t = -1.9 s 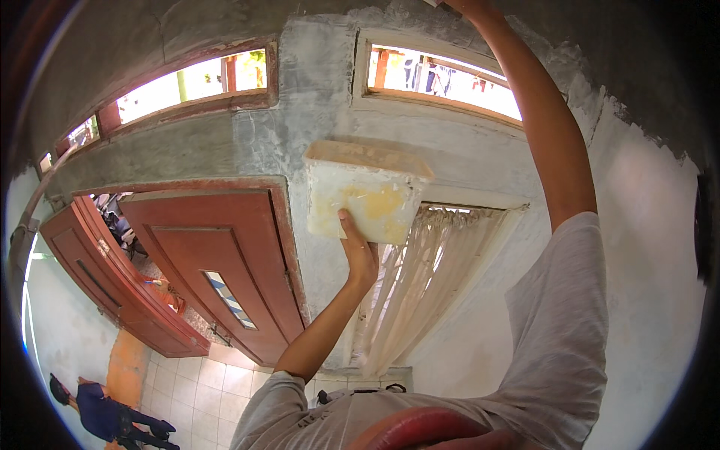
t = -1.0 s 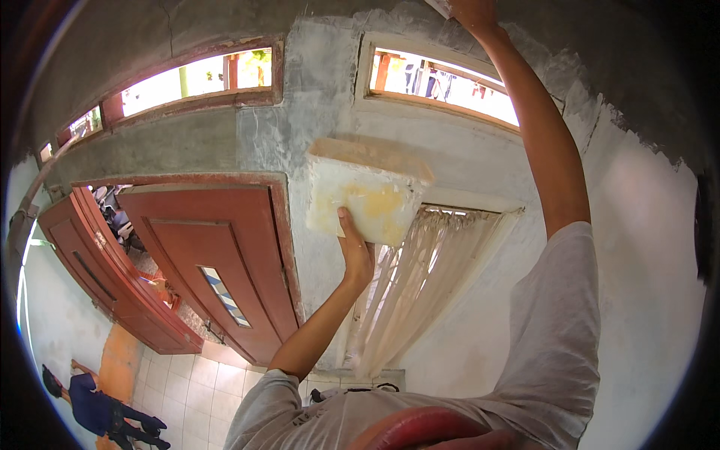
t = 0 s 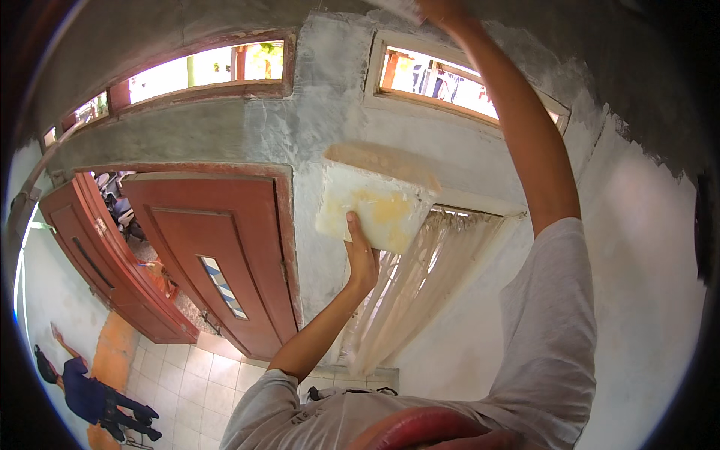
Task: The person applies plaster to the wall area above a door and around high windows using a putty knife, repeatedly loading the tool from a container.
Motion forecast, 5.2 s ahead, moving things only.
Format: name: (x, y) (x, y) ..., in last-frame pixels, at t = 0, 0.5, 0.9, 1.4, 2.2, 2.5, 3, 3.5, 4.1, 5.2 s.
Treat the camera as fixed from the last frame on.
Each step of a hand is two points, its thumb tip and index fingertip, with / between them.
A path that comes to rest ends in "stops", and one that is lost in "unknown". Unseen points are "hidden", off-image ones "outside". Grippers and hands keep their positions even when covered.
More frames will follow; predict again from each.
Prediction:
white plastic plaster tub: (377, 198) (373, 266) (389, 368) (402, 383) (408, 375) (408, 370) (412, 368) (410, 368) stops
red putty knife: (398, 8) (434, 208) (419, 364) (435, 380) (426, 368) (434, 365) (425, 371) (424, 361) (435, 357) (426, 357)
left hand: (347, 212)/(364, 201) (322, 267)/(352, 254) (354, 335)/(385, 339) (385, 351)/(411, 360) (390, 343)/(414, 353) (392, 342)/(413, 349) (394, 342)/(414, 351) (395, 341)/(416, 349) (387, 340)/(412, 348) (387, 342)/(411, 350)
right hand: outside (449, 191)/(450, 183) (432, 364)/(435, 360) (433, 383)/(436, 381) (426, 371)/(430, 371) (431, 372)/(435, 371) (426, 369)/(431, 368) (426, 363)/(429, 358) (434, 363)/(436, 366) (427, 356)/(430, 361)

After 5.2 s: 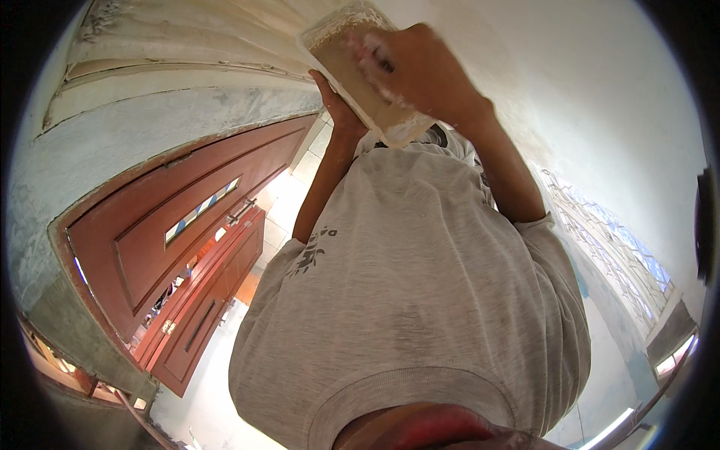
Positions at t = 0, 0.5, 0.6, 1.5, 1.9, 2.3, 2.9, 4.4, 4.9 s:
white plastic plaster tub: (362, 72) (359, 72) (359, 71) (357, 69) (358, 72) (364, 72) (377, 66) (383, 72) (403, 71)
red putty knife: (364, 54) (362, 53) (354, 70) (349, 79) (365, 66) (371, 67) (387, 61) (404, 66) (397, 80)
left hand: (309, 75)/(348, 47) (306, 77)/(345, 48) (305, 76)/(345, 47) (306, 79)/(341, 49) (307, 79)/(337, 48) (309, 76)/(343, 48) (316, 66)/(351, 43) (329, 65)/(364, 44) (346, 61)/(381, 45)
right hand: (363, 54)/(377, 52) (372, 63)/(378, 55) (358, 72)/(368, 63) (353, 76)/(359, 65) (359, 65)/(374, 60) (369, 67)/(378, 62) (392, 63)/(403, 59) (401, 70)/(411, 68) (406, 86)/(411, 75)

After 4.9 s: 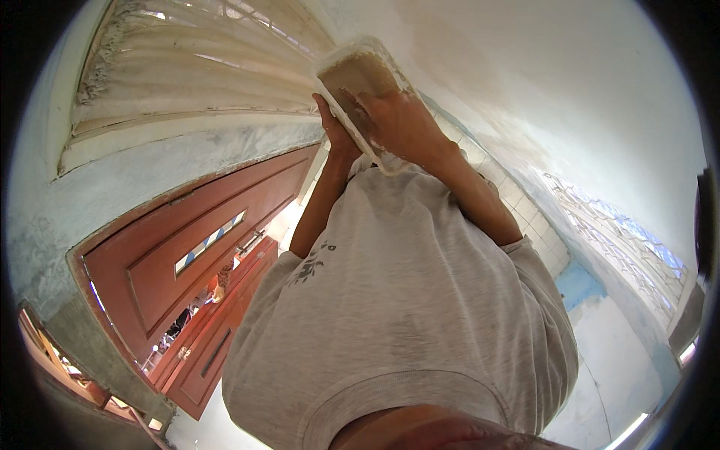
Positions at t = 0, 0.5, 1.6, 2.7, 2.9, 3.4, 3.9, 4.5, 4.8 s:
white plastic plaster tub: (369, 99) (367, 96) (148, 73) (27, 215) (30, 214) (30, 201) (35, 218) (39, 230) (37, 226)
red putty knife: (356, 110) (387, 98) hidden hidden hidden hidden hidden hidden hidden
left hand: (312, 98)/(346, 76) (308, 95)/(343, 71) (152, 124)/(163, 70) (35, 242)/(36, 201) (37, 243)/(39, 201) (36, 233)/(40, 187) (42, 246)/(46, 206) (46, 259)/(50, 218) (47, 258)/(49, 216)
right hand: (364, 115)/(369, 103) (401, 98)/(407, 87) unknown

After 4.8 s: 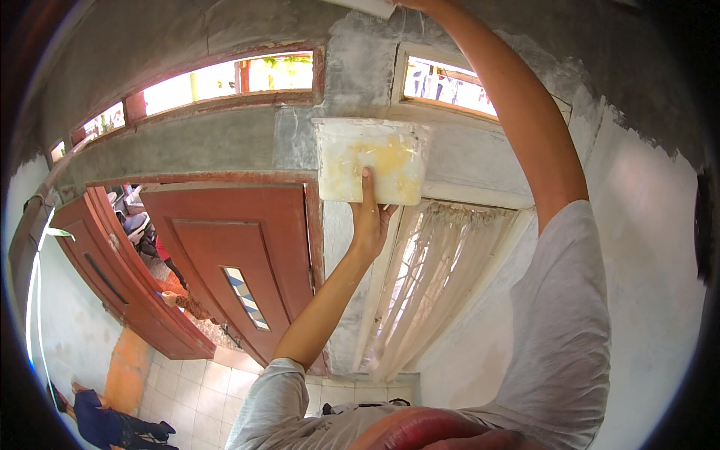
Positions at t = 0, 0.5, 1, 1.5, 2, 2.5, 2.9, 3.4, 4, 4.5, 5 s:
white plastic plaster tub: (370, 161) (362, 165) (376, 167) (383, 167) (409, 170) (425, 174) (427, 171) (449, 173) (467, 175) (477, 179) (489, 179)
red putty knife: (367, 6) (403, 13) (434, 19) (461, 27) (486, 36) (475, 48) (490, 49) (513, 56) (526, 65) (541, 72) (535, 72)
left hand: (362, 172)/(356, 166) (363, 175)/(362, 167) (369, 177)/(374, 171) (378, 177)/(377, 169) (398, 179)/(409, 174) (416, 181)/(420, 177) (422, 180)/(429, 176) (445, 182)/(447, 179) (465, 184)/(463, 180) (474, 186)/(472, 182) (484, 187)/(484, 184)
right hand: outside outside outside outside (486, 3)/outside (476, 34)/(470, 20) (500, 23)/(492, 9) (511, 27)/(505, 14) (523, 38)/(517, 23) (538, 43)/(534, 27) (545, 55)/(543, 38)

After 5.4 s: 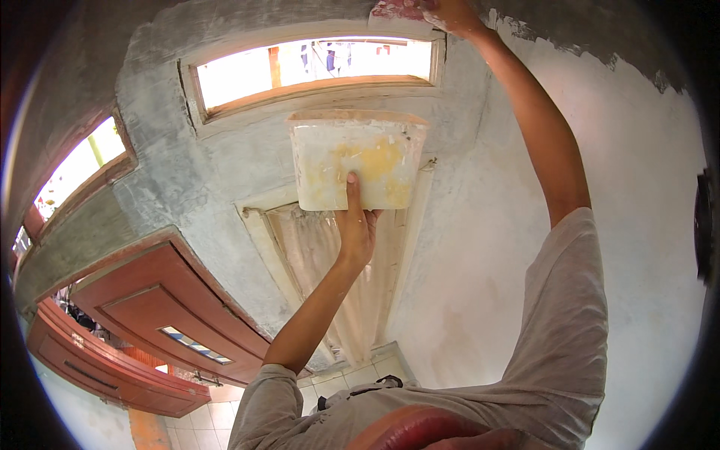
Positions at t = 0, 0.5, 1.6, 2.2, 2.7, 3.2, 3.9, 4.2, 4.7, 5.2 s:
white plastic plaster tub: (357, 160) (363, 162) (378, 155) (392, 151) (391, 151) (405, 149) (378, 156) (372, 164) (356, 170) (346, 171)
red putty knife: (401, 15) (417, 16) (425, 19) (424, 18) hidden hidden hidden (397, 19) (423, 5) outside
left hand: (348, 174)/(357, 163) (356, 175)/(361, 163) (383, 164)/(379, 156) (388, 160)/(380, 152) (385, 162)/(377, 154) (393, 161)/(389, 153) (375, 167)/(370, 159) (368, 179)/(362, 168) (349, 186)/(344, 174) (338, 186)/(338, 175)
right hand: outside outside (476, 2)/(454, 5) (422, 7)/outside outside outside outside (403, 14)/outside outside outside

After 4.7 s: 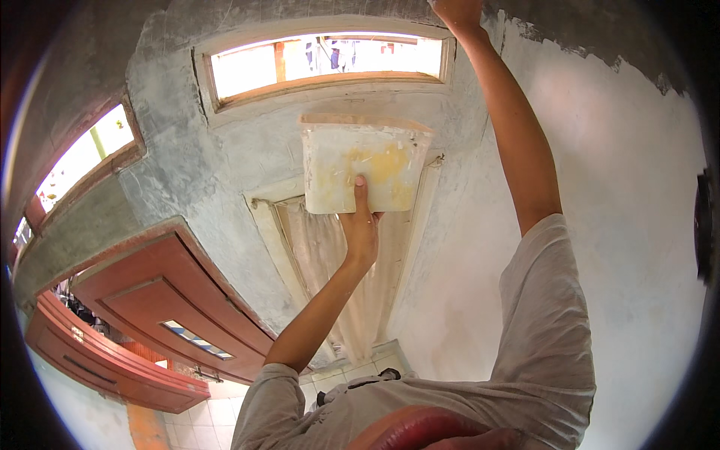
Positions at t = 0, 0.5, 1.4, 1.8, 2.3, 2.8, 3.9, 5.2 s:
white plastic plaster tub: (363, 163) (353, 163) (327, 213) (301, 224) (239, 241) (209, 256) (341, 369) (380, 355)
red putty knife: (431, 3) outside hidden hidden hidden hidden (358, 368) (402, 352)
left hand: (358, 178)/(351, 167) (347, 177)/(346, 168) (329, 225)/(330, 209) (296, 238)/(298, 223) (238, 254)/(242, 237) (205, 271)/(208, 255) (298, 356)/(332, 346) (347, 343)/(378, 335)
right hand: outside outside outside outside (207, 17)/outside (188, 6)/outside (375, 360)/(383, 356) (405, 363)/(403, 350)

